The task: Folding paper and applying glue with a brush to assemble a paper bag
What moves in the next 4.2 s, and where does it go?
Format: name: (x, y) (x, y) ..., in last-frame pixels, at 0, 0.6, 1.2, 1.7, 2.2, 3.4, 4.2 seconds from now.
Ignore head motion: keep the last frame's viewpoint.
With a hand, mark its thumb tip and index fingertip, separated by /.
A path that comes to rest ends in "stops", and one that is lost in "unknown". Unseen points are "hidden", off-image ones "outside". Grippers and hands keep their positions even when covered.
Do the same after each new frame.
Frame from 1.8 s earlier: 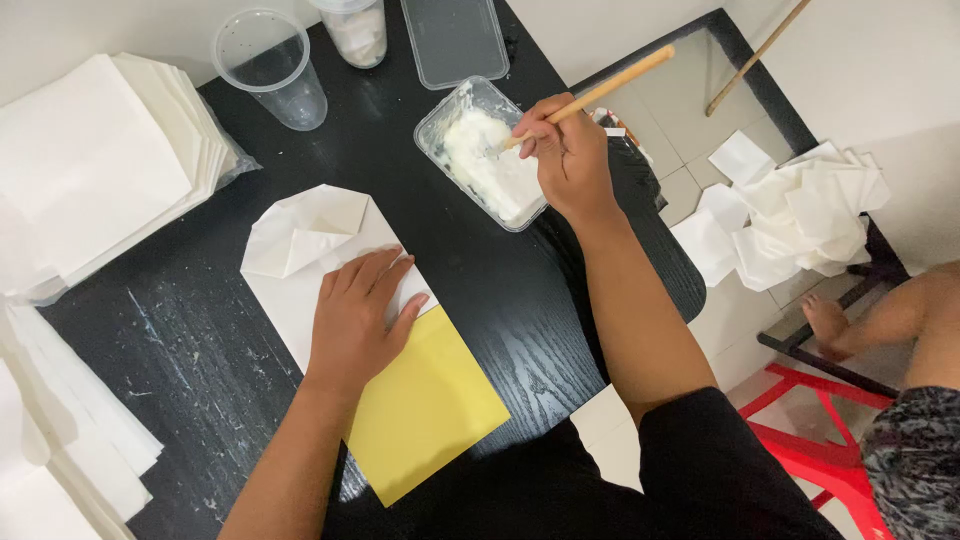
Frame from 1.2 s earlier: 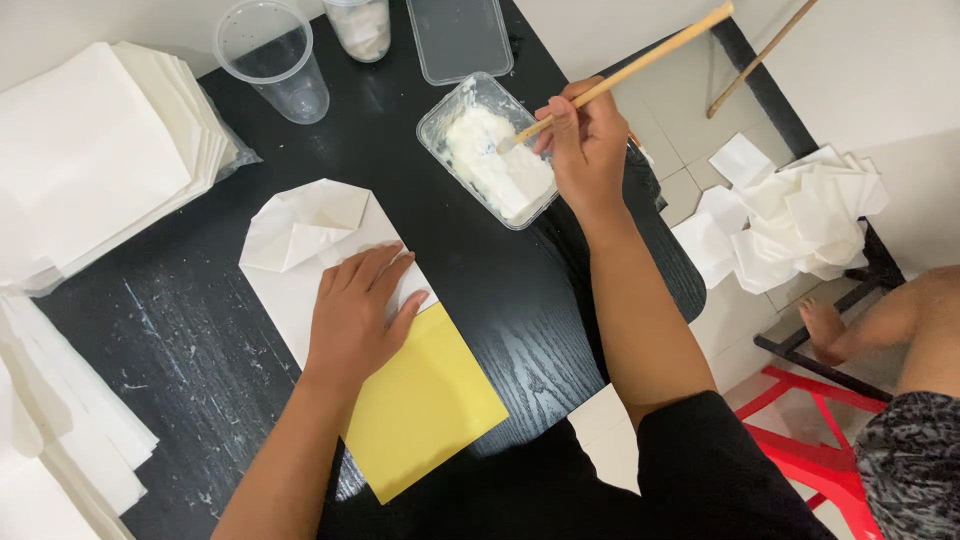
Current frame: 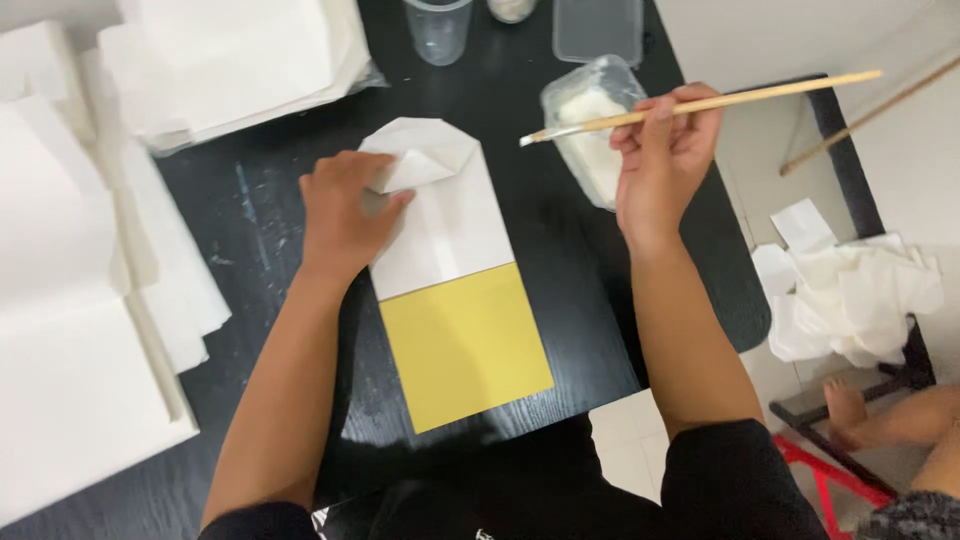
long wooden glue brush: (702, 105) (504, 103) (522, 101) (509, 106) (498, 105) (514, 98) (520, 94)
left hand: (406, 198)/(396, 164) (414, 213)/(415, 192) (428, 204)/(398, 185) (443, 214)/(366, 142) (444, 215)/(362, 141) (449, 231)/(362, 144) (448, 232)/(360, 143)
right hand: (665, 100)/(675, 98) (469, 113)/(487, 91) (488, 106)/(504, 90) (449, 136)/(465, 111) (437, 142)/(454, 116) (464, 149)/(467, 110) (466, 149)/(474, 115)

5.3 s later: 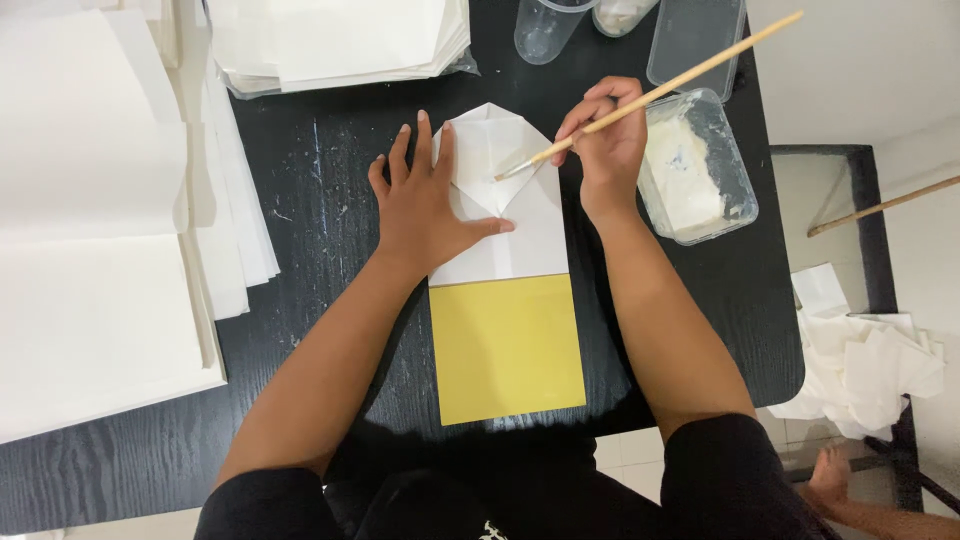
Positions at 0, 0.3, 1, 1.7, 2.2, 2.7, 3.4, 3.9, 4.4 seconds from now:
long wooden glue brush: (648, 98) (657, 98) (658, 138) (668, 136) (676, 126) (664, 126) (684, 131) (663, 134) (664, 131)
left hand: (512, 230)/(448, 125) (491, 210)/(487, 161) (491, 207)/(494, 194) (493, 210)/(493, 199) (497, 212)/(491, 197) stops
right hand: (572, 123)/(590, 105) (581, 117)/(600, 92) (585, 162)/(600, 129) (587, 161)/(605, 130) (597, 145)/(615, 131) (590, 150)/(612, 126) (601, 145)/(620, 129) (584, 156)/(602, 135) (594, 148)/(614, 129)

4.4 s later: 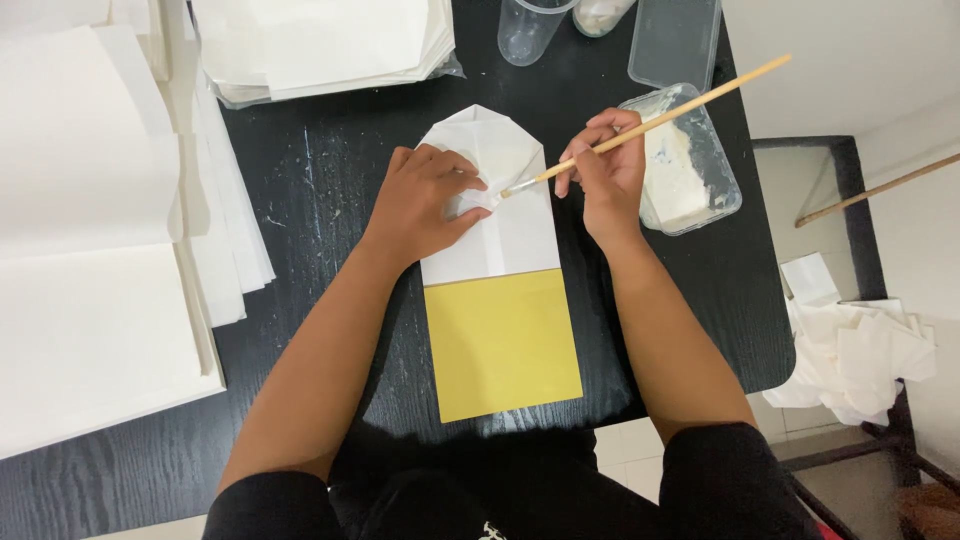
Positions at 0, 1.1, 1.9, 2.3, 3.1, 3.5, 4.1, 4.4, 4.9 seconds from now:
long wooden glue brush: (645, 126) (634, 136) (658, 126) (670, 121) (720, 132) (686, 153) stops
left hand: (480, 212)/(482, 190) (481, 213)/(483, 192) (481, 212)/(481, 191) (481, 212)/(483, 191) (492, 212)/(491, 192) (494, 212)/(492, 190) (468, 204)/(478, 177) (467, 204)/(471, 178) (461, 178)/(463, 148)
right hand: (579, 145)/(596, 125) (563, 165)/(576, 131) (582, 147)/(600, 122) (596, 134)/(611, 117) (729, 129)/(712, 86) (716, 163)/(668, 136) (595, 166)/(579, 134) (507, 206)/(489, 165) (499, 173)/(490, 131)

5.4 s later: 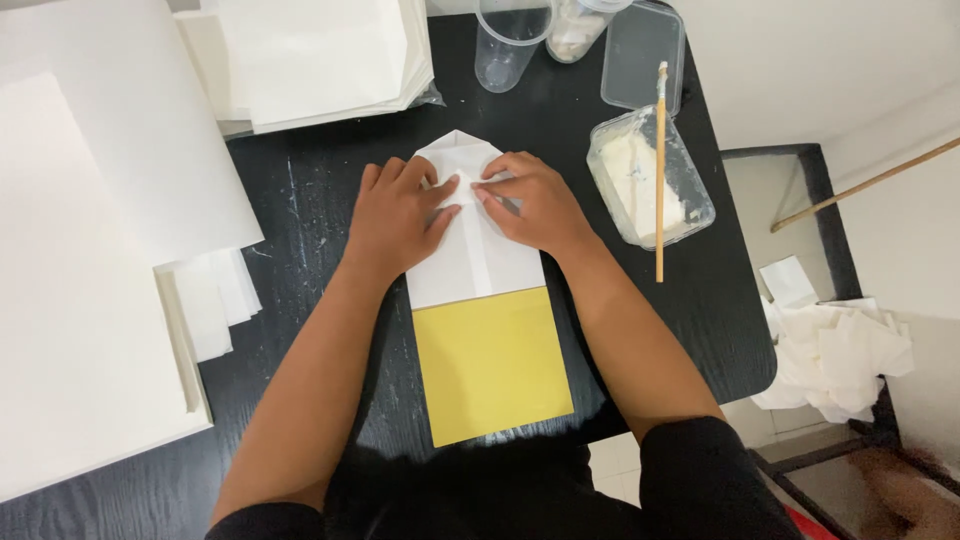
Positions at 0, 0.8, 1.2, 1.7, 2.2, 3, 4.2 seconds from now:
large white paper sheet: (138, 135) (138, 135) (138, 135) (175, 171) (167, 207) (105, 265) (74, 284)
left hand: (453, 208)/(455, 189) (432, 209)/(451, 198) (418, 216)/(411, 201) (203, 244)/(228, 190) (114, 272)/(152, 219) outside (220, 267)/(159, 194)
right hand: (481, 196)/(476, 196) (480, 196)/(474, 194) (479, 201)/(475, 196) (475, 195)/(471, 182) (250, 345)/(240, 221) (230, 382)/(181, 333) (557, 504)/(544, 489)

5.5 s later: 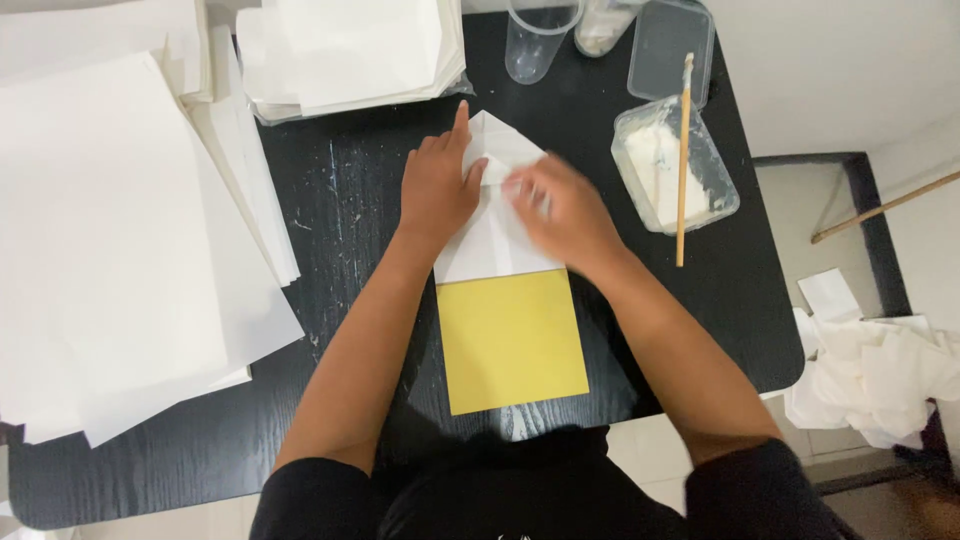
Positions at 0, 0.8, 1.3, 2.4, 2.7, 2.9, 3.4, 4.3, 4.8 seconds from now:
long wooden glue brush: (684, 160) (684, 160) (684, 160) (684, 160) (684, 160) (684, 160) (684, 160) (729, 161) (793, 141)
left hand: (481, 163)/(464, 103) (480, 174)/(480, 170) (470, 179)/(480, 166) (469, 181)/(468, 174) (463, 173)/(466, 157) (473, 177)/(469, 141) (530, 222)/(527, 173) (559, 222)/(553, 176) (555, 217)/(554, 178)
right hand: (511, 193)/(504, 183) (502, 164)/(507, 170) (505, 166)/(497, 166) (501, 169)/(512, 177) (506, 161)/(507, 150) (500, 169)/(503, 152) (525, 139)/(522, 123) (725, 140)/(713, 139) (745, 141)/(743, 139)

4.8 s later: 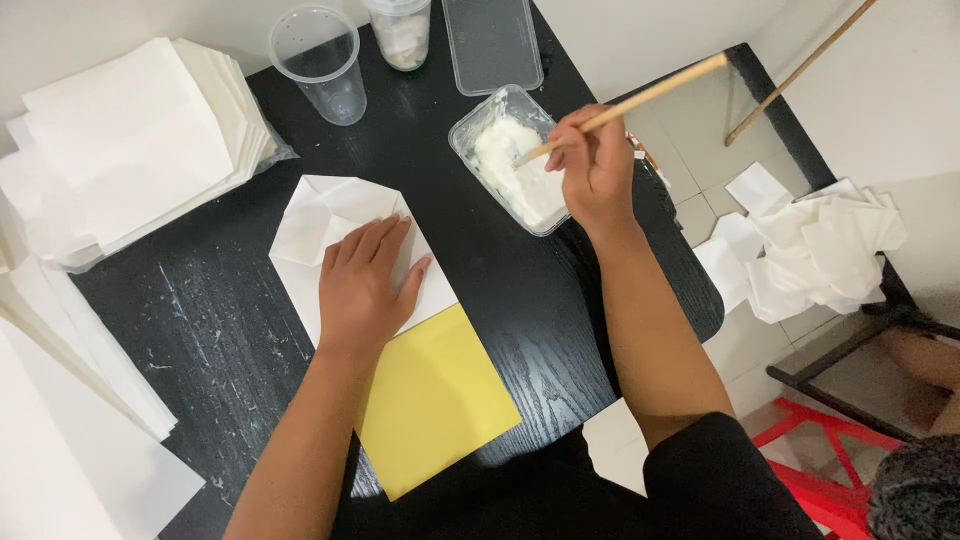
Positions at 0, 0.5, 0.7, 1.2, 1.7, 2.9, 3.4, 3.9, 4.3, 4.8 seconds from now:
long wooden glue brush: (621, 110) (624, 105) (614, 116) (665, 114) (651, 106) (449, 152) (405, 156) (403, 156) (442, 128) (412, 136)
left hand: (425, 261)/(406, 222) (423, 261)/(406, 226) (422, 260)/(405, 224) (424, 261)/(407, 225) (420, 260)/(407, 228) (326, 244)/(288, 194) (324, 239)/(288, 206) (321, 239)/(279, 226) (395, 259)/(351, 214) (397, 258)/(351, 208)
right hand: (571, 129)/(569, 127) (555, 133)/(558, 128) (554, 136)/(550, 136) (593, 114)/(593, 100) (582, 120)/(584, 107) (441, 150)/(431, 141) (400, 150)/(389, 154) (395, 151)/(385, 150) (433, 126)/(422, 120) (345, 166)/(369, 152)

